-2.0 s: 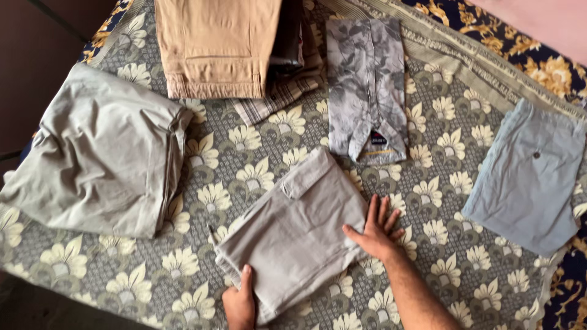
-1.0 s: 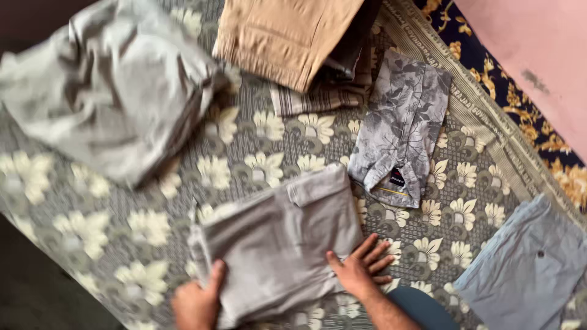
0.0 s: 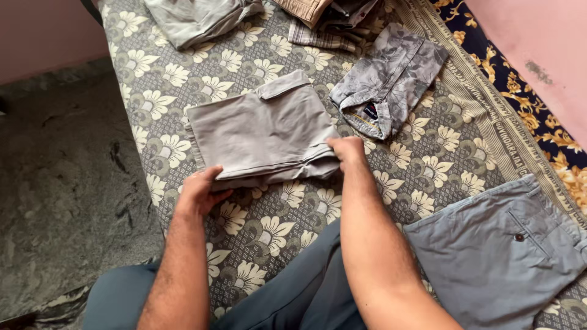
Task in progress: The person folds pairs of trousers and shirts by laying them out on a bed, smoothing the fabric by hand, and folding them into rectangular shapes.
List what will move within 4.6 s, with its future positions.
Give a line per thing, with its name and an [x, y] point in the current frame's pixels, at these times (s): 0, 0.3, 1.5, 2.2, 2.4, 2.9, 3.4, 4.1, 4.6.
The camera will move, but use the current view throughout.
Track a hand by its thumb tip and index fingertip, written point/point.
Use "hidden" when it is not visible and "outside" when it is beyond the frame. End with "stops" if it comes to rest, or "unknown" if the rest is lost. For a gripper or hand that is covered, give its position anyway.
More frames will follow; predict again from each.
light grey cargo trousers: [261, 133] [275, 146] [272, 144] [396, 131] [497, 158] [528, 221] [550, 254] [542, 237] [518, 237]
left hand: [220, 166]/[223, 172] [239, 190]/[242, 196] [249, 182]/[242, 186] [340, 173]/[332, 150] [437, 200]/[429, 165] [456, 249]/[445, 214] [526, 238]/outside [491, 225]/[492, 187] [429, 231]/[401, 201]
right hand: [327, 142]/[334, 144] [341, 130]/[352, 130] [325, 137]/[342, 143] [464, 134]/[485, 119] [563, 159]/outside outside [505, 288]/outside outside [577, 251]/[577, 250]

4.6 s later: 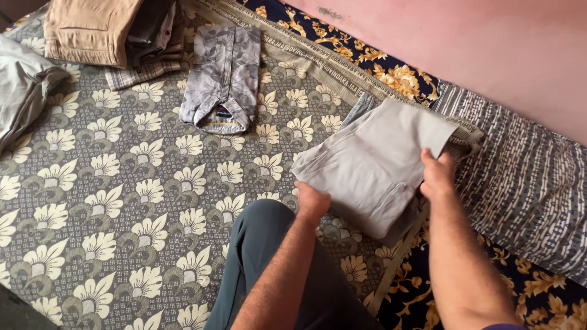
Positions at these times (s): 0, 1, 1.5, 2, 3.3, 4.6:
light grey cargo trousers: [378, 165] [381, 170] [379, 173] [392, 176] [369, 173] [369, 173]
tan trousers with elastic waist: [92, 29] [92, 29] [92, 29] [92, 29] [99, 34] [58, 201]
left hand: [325, 196]/[293, 182] [322, 186]/[316, 180] [319, 198]/[297, 186] [270, 179]/[265, 165] [140, 60]/[134, 67] [80, 251]/[69, 250]
right hand: [425, 150]/[427, 148] [423, 167]/[426, 165] [408, 185]/[432, 172] [310, 195]/[313, 180] [172, 187]/[173, 170] [109, 258]/[84, 202]

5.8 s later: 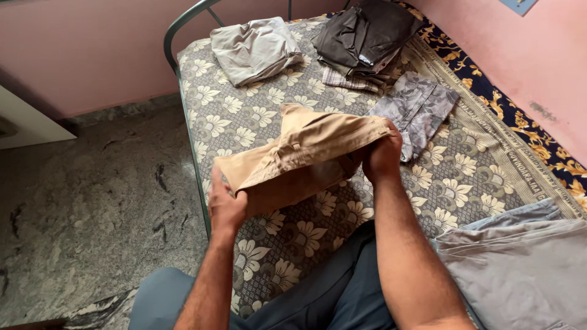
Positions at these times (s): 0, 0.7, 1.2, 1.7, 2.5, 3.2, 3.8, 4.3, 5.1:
tan trousers with elastic waist: [298, 156] [284, 160] [286, 152] [371, 106] [383, 160] [380, 164] [373, 164] [359, 155] [328, 163]
left hand: [237, 195]/[215, 168] [259, 163]/[264, 164] [279, 153]/[272, 147] [293, 212]/[276, 176] [289, 204]/[300, 190] [260, 193]/[266, 183] [265, 201]/[245, 187] [276, 191]/[256, 175] [175, 189]/[176, 183]
right hand: [378, 119]/[370, 123] [293, 198]/[289, 166] [284, 170]/[279, 141] [468, 71]/[467, 61] [469, 199]/[497, 194] [416, 199]/[425, 187] [326, 181]/[325, 179] [293, 152]/[274, 146] [300, 216]/[303, 177]

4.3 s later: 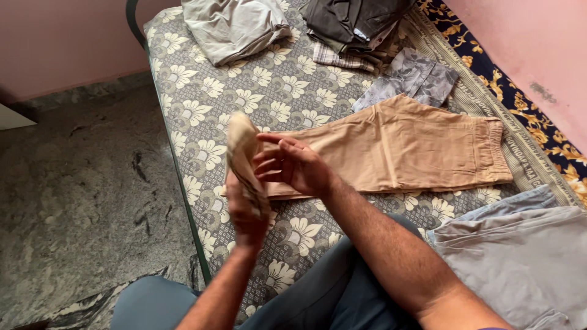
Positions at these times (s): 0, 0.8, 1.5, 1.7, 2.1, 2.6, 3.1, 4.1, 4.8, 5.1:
tan trousers with elastic waist: [362, 154] [330, 158] [324, 160] [324, 160] [326, 165] [321, 166] [361, 174] [364, 188] [368, 174] [367, 172]
left hand: [264, 183]/[241, 165] [152, 181]/[154, 174] [150, 182]/[153, 176] [156, 187]/[153, 179] [149, 189]/[150, 180] [137, 188]/[136, 182] [160, 168]/[159, 159] [196, 142]/[187, 144] [184, 140]/[178, 146] [181, 141]/[177, 147]
right hand: [282, 141]/[260, 135] [290, 207]/[292, 164] [321, 153]/[330, 130] [427, 134]/[438, 134] [474, 180]/[478, 184] [482, 174]/[477, 177] outside/[583, 165] [567, 211]/[576, 211] [567, 222]/outside [442, 149]/[464, 138]

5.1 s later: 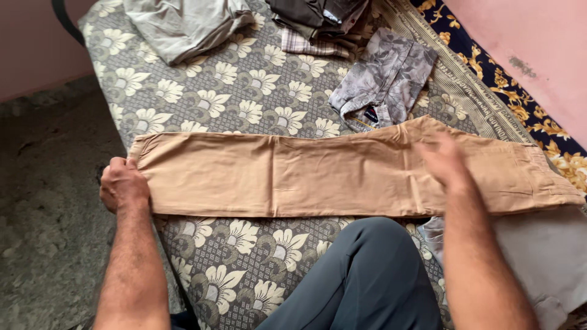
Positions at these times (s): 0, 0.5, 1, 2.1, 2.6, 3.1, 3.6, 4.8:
left hand: [131, 162]/[128, 169] [137, 160]/[129, 159] [213, 172]/[209, 158] [274, 194]/[263, 166] [246, 172]/[226, 145] [223, 159]/[200, 136] [219, 188]/[199, 161] [282, 183]/[266, 157]
right hand: [421, 140]/[442, 125] [243, 201]/[249, 158] [247, 205]/[245, 166] [271, 181]/[261, 156] [275, 178]/[269, 154] [266, 178]/[270, 152] [262, 182]/[271, 153] [389, 192]/[405, 171]

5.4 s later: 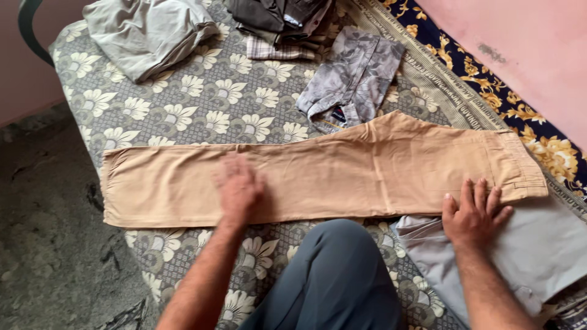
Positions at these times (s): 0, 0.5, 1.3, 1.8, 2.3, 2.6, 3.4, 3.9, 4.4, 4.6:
left hand: [266, 170]/[245, 148] [349, 171]/[343, 145] [219, 169]/[196, 150] [382, 180]/[385, 152] [356, 169]/[355, 144] [293, 163]/[285, 137] [418, 171]/[420, 146] [400, 132]/[396, 112] [398, 136]/[408, 115] [463, 174]/[474, 147]

